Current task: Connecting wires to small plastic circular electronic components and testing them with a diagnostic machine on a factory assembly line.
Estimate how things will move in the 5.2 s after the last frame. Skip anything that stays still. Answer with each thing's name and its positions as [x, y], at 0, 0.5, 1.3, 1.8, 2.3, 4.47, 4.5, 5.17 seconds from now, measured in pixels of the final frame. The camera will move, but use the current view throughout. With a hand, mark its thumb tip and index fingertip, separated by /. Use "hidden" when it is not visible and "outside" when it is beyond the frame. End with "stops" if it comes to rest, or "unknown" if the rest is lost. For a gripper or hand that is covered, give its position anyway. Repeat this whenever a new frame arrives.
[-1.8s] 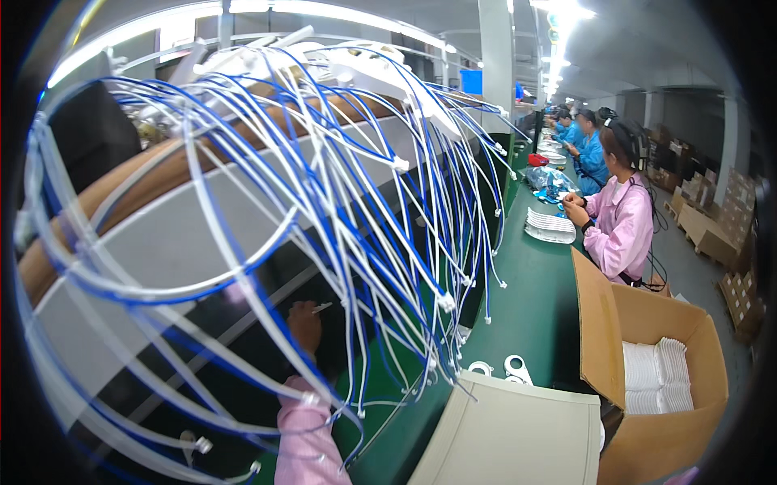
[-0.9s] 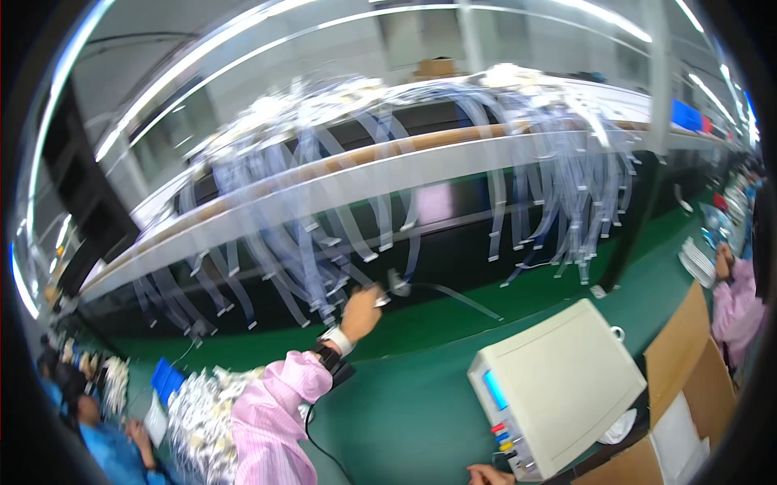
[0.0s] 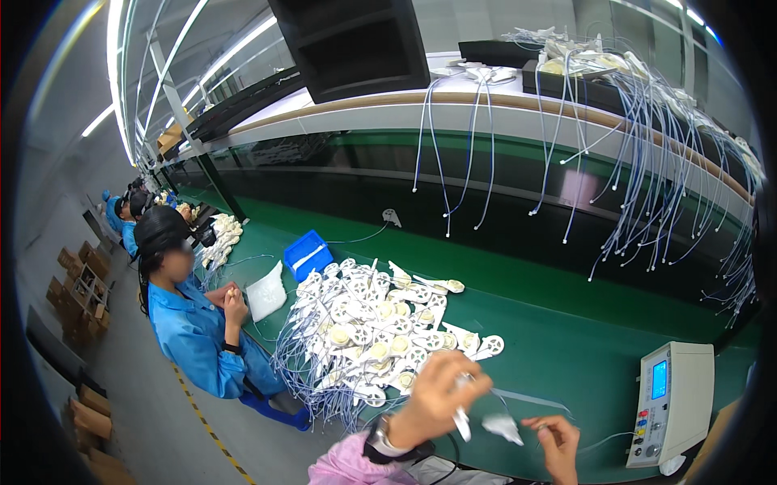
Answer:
white round wired component: [463, 415] [344, 326] hidden hidden hidden hidden hidden hidden
white round wired component: [391, 218] [391, 218] [391, 218] [498, 263] [659, 339] [609, 377] [609, 377] [591, 417]
thin tester lead with connector: [595, 445] [615, 437] [587, 440] [574, 441] [591, 457] [583, 472] [583, 472] [593, 476]
left hand: [471, 389]/[482, 383] [346, 335]/[351, 319] [376, 238]/[376, 229] [591, 187]/[588, 194] [534, 426]/[532, 438] outside/[521, 474] outside/[523, 471] [513, 465]/[534, 452]
right hand: [536, 428]/[532, 425] [519, 418]/[517, 412] [531, 411]/[524, 414] [508, 406]/[503, 407] [550, 423]/[545, 421] outside outside outside

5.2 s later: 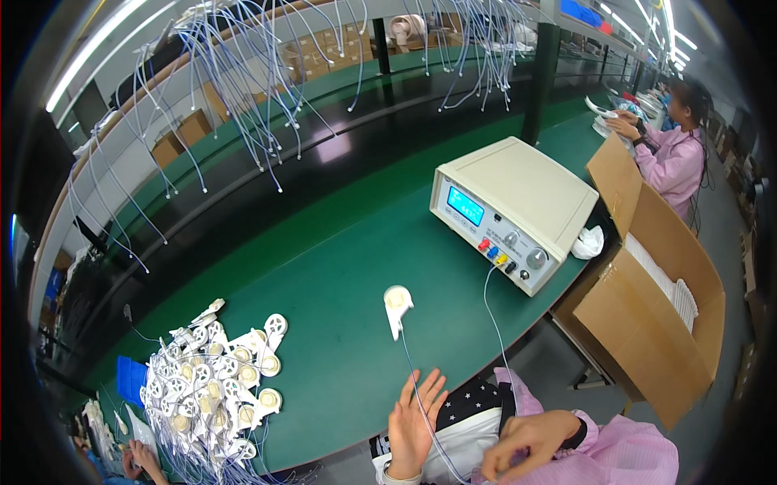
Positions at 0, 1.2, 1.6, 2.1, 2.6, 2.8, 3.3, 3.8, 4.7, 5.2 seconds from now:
white round wired component: [397, 304] hidden hidden hidden hidden hidden [167, 236] [300, 98] stops
white round wired component: [128, 313] [128, 313] [128, 313] [128, 313] [128, 313] [128, 313] [128, 313] [177, 257] [177, 243] [381, 224]
thin tester lead with connector: [499, 339] [513, 338] [537, 358] [515, 342] [508, 328] [506, 325] [488, 300] [511, 321] [508, 311] [476, 277]
right hand: [497, 478]/[488, 473] outside outside [479, 481]/[467, 478] [480, 469]/[466, 464] [482, 466]/[468, 461] [457, 352]/[452, 362] [465, 338]/[461, 340] [464, 337]/[461, 335] [395, 329]/[389, 316]

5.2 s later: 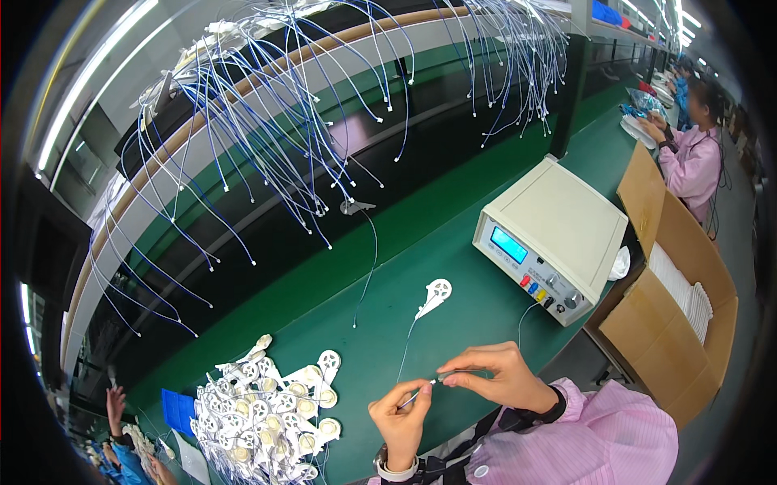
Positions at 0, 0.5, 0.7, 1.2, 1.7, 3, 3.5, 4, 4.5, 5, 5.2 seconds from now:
white round wired component: [436, 293] [431, 300] [433, 301] [434, 344] [346, 368] hidden hidden hidden [410, 446] [365, 318] [258, 274]
thin tester lead with connector: [520, 332] [520, 346] [519, 346] [521, 346] [518, 340] [525, 358] [521, 356] [521, 355] [521, 354] [527, 348] [519, 332]
left hand: [426, 386]/[425, 384] [424, 396]/[421, 394] [425, 400]/[421, 397] [432, 403]/[430, 402] [357, 392]/[344, 379] outside unknown
right hand: [451, 380]/[445, 370] [443, 394]/[437, 381] [448, 393]/[440, 382] [452, 405]/[442, 396] [485, 423]/[480, 417] [460, 443]/[454, 437] [458, 440]/[452, 435] [458, 441]/[451, 435] [453, 437]/[444, 431] [472, 411]/[464, 408] [488, 364]/[472, 351]

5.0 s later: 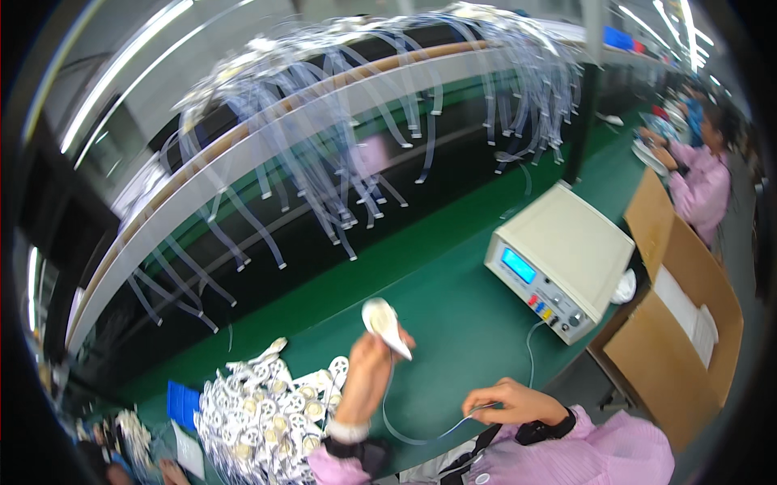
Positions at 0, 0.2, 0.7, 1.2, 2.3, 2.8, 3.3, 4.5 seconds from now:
white round wired component: [382, 323] [285, 275] [237, 338] [237, 338] hidden [289, 283] hidden hidden
white round wired component: hidden hidden [186, 291] [186, 291] [186, 291] [186, 291] [186, 291] [371, 302]
thin tester lead with connector: [532, 361] [525, 345] [523, 354] [519, 356] [538, 364] [544, 363] [542, 365] [476, 400]
left hand: [378, 335]/[397, 326] [280, 282]/[300, 263] [318, 425]/[314, 421] [324, 416]/[321, 416] [300, 304]/[280, 299] [297, 284]/[279, 286] [304, 267]/[291, 265] [408, 353]/[413, 355]
right hand: [476, 419]/[468, 416] [494, 375]/[479, 362] [481, 370]/[470, 352] [475, 383]/[463, 365] [475, 379]/[470, 374] [463, 372]/[460, 367] [454, 377]/[449, 371] [435, 353]/[427, 340]

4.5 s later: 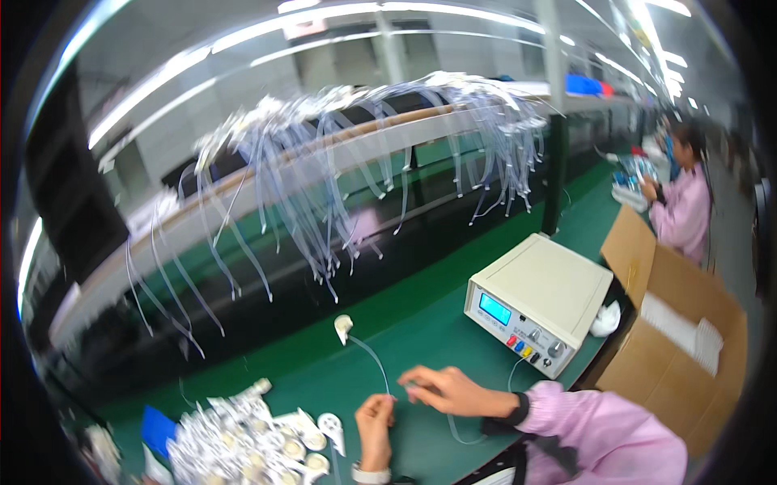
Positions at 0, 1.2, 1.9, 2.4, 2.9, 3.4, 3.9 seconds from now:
white round wired component: [344, 326] [337, 328] [342, 324] [326, 379] [325, 407] [322, 412] [359, 372]
thin tester lead with connector: [459, 439] [450, 429] [452, 444] [496, 383] [503, 378] [487, 447] [474, 443]
left hand: [390, 397]/[396, 400] [397, 402]/[402, 408] [407, 403]/[407, 403] [374, 395]/[406, 393] [351, 426]/[365, 431] [331, 425]/[348, 426] [363, 407]/[378, 418]
right hand: [415, 393]/[407, 382] [411, 399]/[405, 394] [420, 415]/[416, 408] outside [468, 467]/[462, 465] [443, 454]/[440, 456] [416, 428]/[414, 424]

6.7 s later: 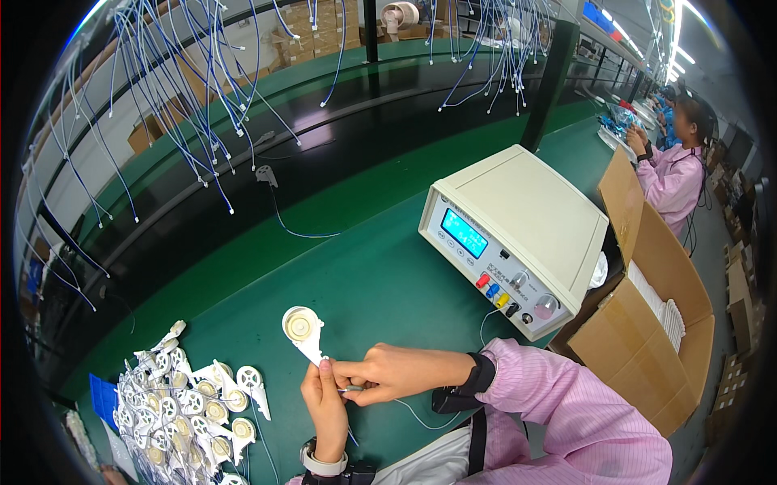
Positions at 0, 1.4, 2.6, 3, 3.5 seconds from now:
white round wired component: [302, 329] [247, 210] stops
white round wired component: [266, 176] [323, 142] [324, 262] [309, 266] [309, 267]
thin tester lead with connector: [425, 426] [422, 408] [420, 389] [417, 397] [417, 399]
left hand: [321, 359]/[340, 372] [370, 213]/[369, 205] [328, 367]/[332, 372] stops
right hand: [355, 398]/[340, 380] [350, 355]/[351, 343] [353, 353]/[349, 346] [351, 371]/[355, 365] [349, 368]/[352, 365]

